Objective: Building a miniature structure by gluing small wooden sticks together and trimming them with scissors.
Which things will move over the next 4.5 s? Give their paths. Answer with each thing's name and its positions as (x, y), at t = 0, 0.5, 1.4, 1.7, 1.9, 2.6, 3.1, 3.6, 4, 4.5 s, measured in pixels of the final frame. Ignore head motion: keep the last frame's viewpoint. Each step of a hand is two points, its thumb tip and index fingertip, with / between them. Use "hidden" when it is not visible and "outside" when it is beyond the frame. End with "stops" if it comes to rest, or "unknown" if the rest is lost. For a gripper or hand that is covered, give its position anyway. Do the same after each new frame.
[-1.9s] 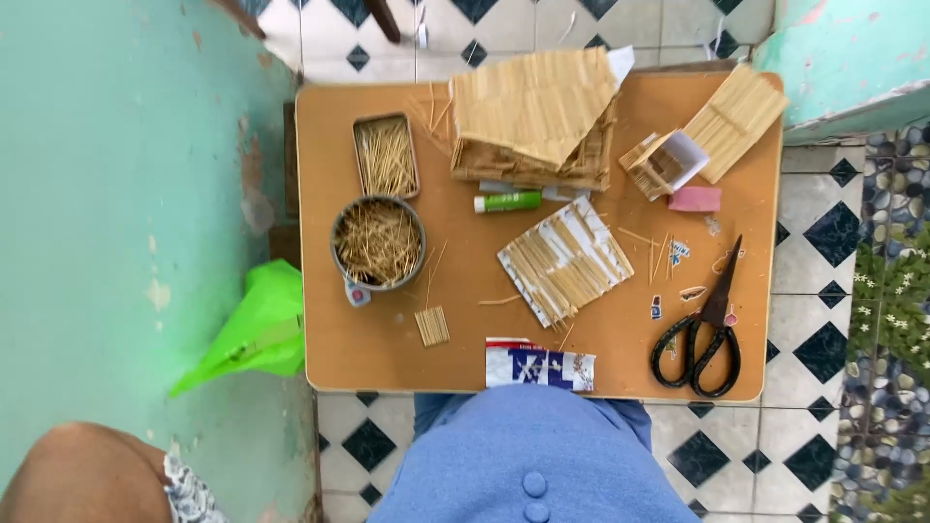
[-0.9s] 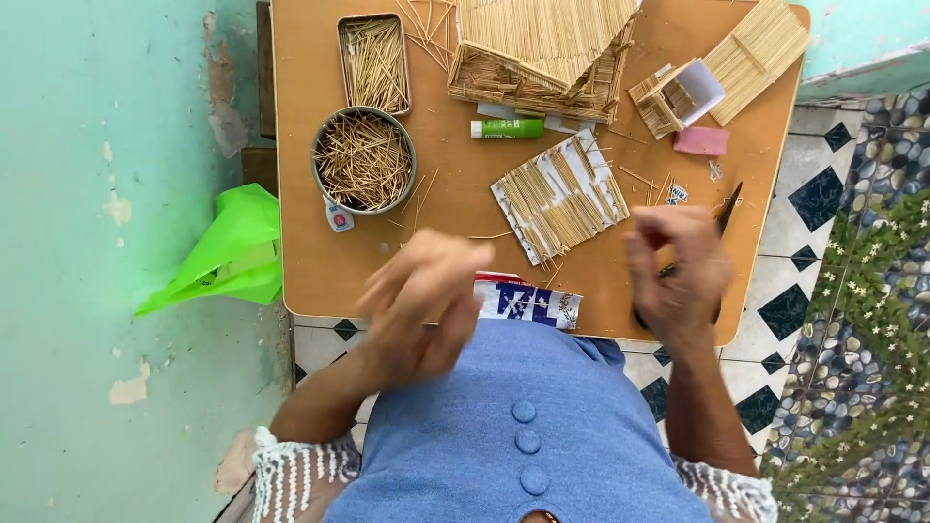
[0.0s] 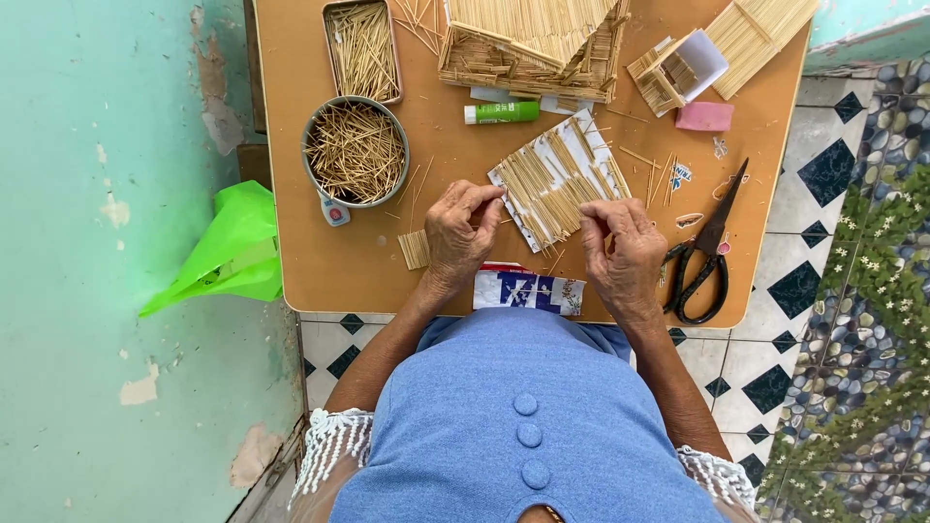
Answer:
right hand: (588, 211)/(585, 211) (527, 188)/(518, 181) (507, 188)/(514, 193) (511, 195)/(518, 203) (511, 197)/(519, 206) (509, 192)/(512, 193) (511, 196)/(519, 200) (513, 202)/(517, 205) (515, 203)/(515, 204) (508, 201)/(507, 200)

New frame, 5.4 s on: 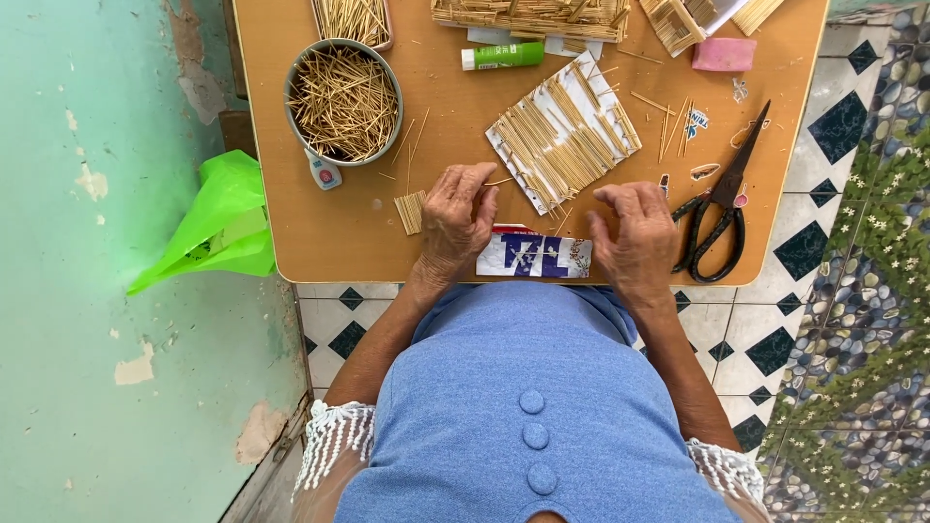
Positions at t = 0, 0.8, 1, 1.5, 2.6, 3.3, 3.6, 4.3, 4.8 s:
white card partly covered with sticks: (564, 134) (550, 115) (541, 112) stops
small stick house with white lining: (689, 16) (689, 16) (689, 16) (689, 16) outside stops
rectangular tin of sticks: (352, 17) (352, 17) (352, 17) (352, 17) (352, 17) (352, 17) (352, 17) outside (304, 3)
left hand: (494, 188)/(495, 169) (480, 165)/(493, 150) (466, 165)/(484, 145) (466, 171)/(483, 145) (474, 167)/(482, 149) (351, 107)/(327, 71) outside outside outside
right hand: (594, 207)/(600, 194) (552, 175)/(562, 177) (558, 178)/(563, 180) outside (689, 23)/outside (779, 62)/(813, 21) (702, 104)/(707, 90) outside unknown

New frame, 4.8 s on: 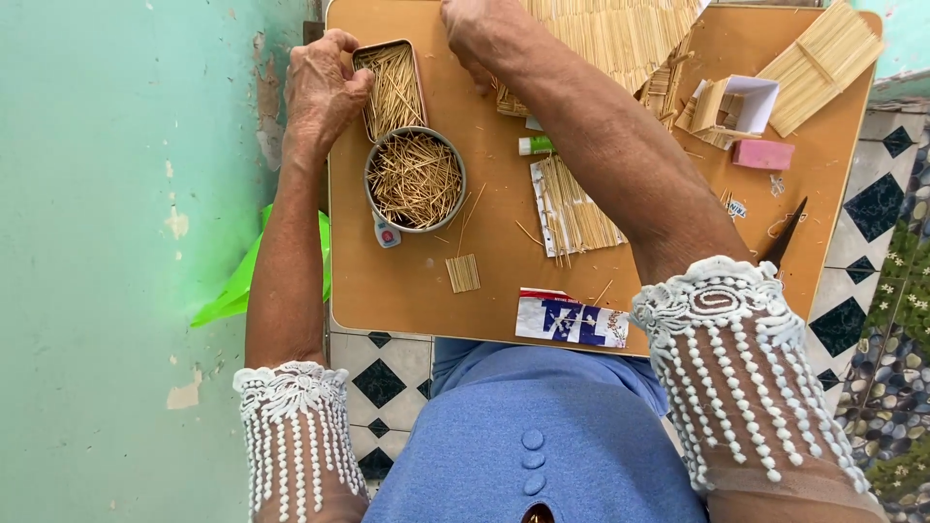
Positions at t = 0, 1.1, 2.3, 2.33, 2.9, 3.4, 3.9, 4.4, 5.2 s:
left hand: (358, 74)/(354, 47) (473, 35)/(468, 18) (448, 15)/(467, 9) (448, 14)/(466, 10) outside outside (596, 277)/(609, 286) (717, 253)/(725, 239) (616, 277)/(626, 271)

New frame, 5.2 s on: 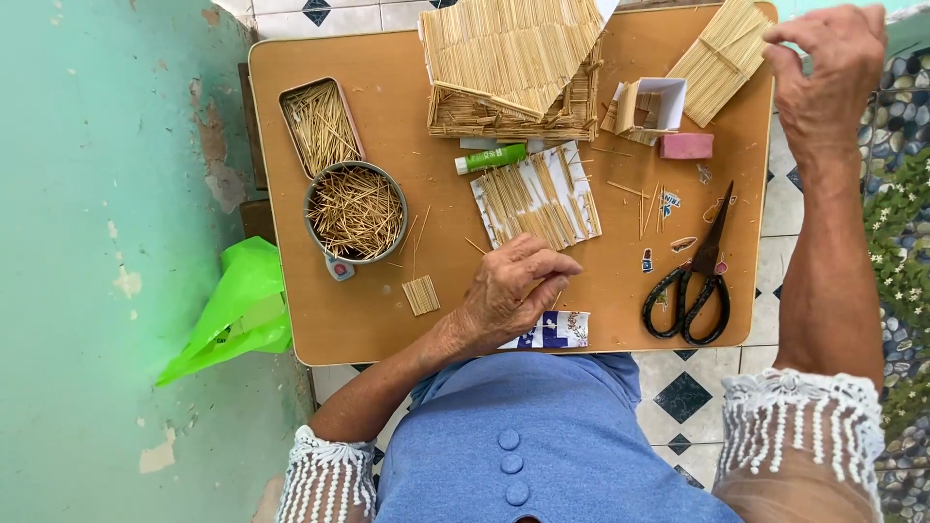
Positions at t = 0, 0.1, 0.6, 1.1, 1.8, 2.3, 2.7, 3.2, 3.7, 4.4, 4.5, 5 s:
folded stick roof panel: (722, 61) (722, 61) (722, 61) (722, 61) (722, 61) (722, 61) (722, 61) (722, 61) (730, 59) (774, 66) (812, 69) (823, 61)
left hand: (564, 275)/(573, 268) (560, 274)/(566, 268) (550, 265)/(557, 261) (543, 262)/(551, 256) (534, 259)/(540, 254) (522, 265)/(530, 257) (523, 269)/(531, 261) (529, 271)/(536, 265) (535, 272)/(541, 265) (536, 270)/(543, 264) (536, 269)/(542, 263) (599, 210)/(609, 199)
right hand: (765, 38)/(774, 31) (749, 33)/(757, 25) (720, 42)/(732, 32) (736, 25)/(730, 22) (834, 38)/(832, 39) (811, 164)/(799, 164) (796, 35)/(791, 27) (784, 26)/(789, 33) (788, 32)/(800, 31) (842, 56)/(849, 46) (878, 63)/(892, 51) (885, 79)/(907, 57)

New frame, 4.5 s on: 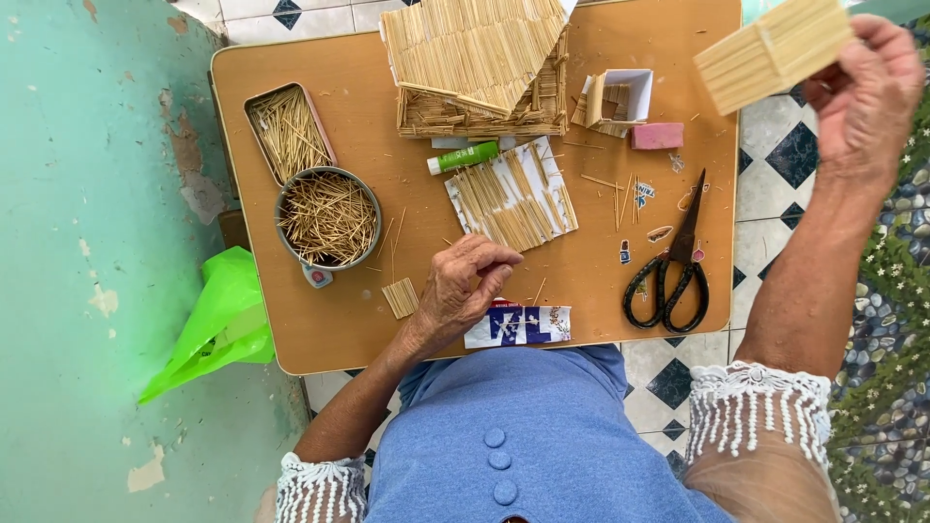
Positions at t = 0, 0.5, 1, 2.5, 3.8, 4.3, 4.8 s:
folded stick roof panel: (772, 52) (778, 43) (719, 55) (627, 56) (620, 71) (609, 80) (610, 93)
left hand: (511, 265)/(517, 259) (568, 203)/(577, 191) (682, 53)/(672, 3) (611, 30)/(616, 9) (615, 51)/(627, 33) (603, 63)/(609, 62) (602, 80)/(610, 77)
right hand: (840, 44)/(853, 30) (846, 59)/(867, 36) (777, 54)/(769, 31) (725, 50)/(731, 52) (759, 104)/(773, 90) (741, 123)/(740, 124) (794, 133)/(798, 109)

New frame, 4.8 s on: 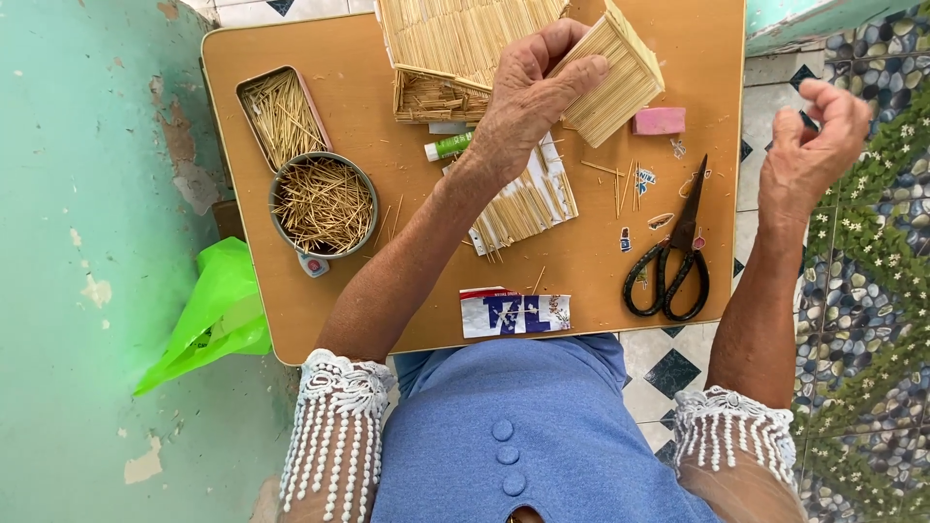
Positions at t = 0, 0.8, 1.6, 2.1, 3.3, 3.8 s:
folded stick roof panel: (612, 76) (641, 110) (686, 108) (708, 89) (675, 22) (677, 19)
left hand: (604, 61)/(611, 58) (623, 100)/(632, 94) (672, 97)/(679, 85) (647, 117)/(663, 81) (559, 141)/(572, 127) (543, 142)/(557, 128)
right hand: (796, 118)/(801, 94) (665, 89)/(684, 81) (722, 74)/(719, 71) (749, 62)/(752, 55) outside outside

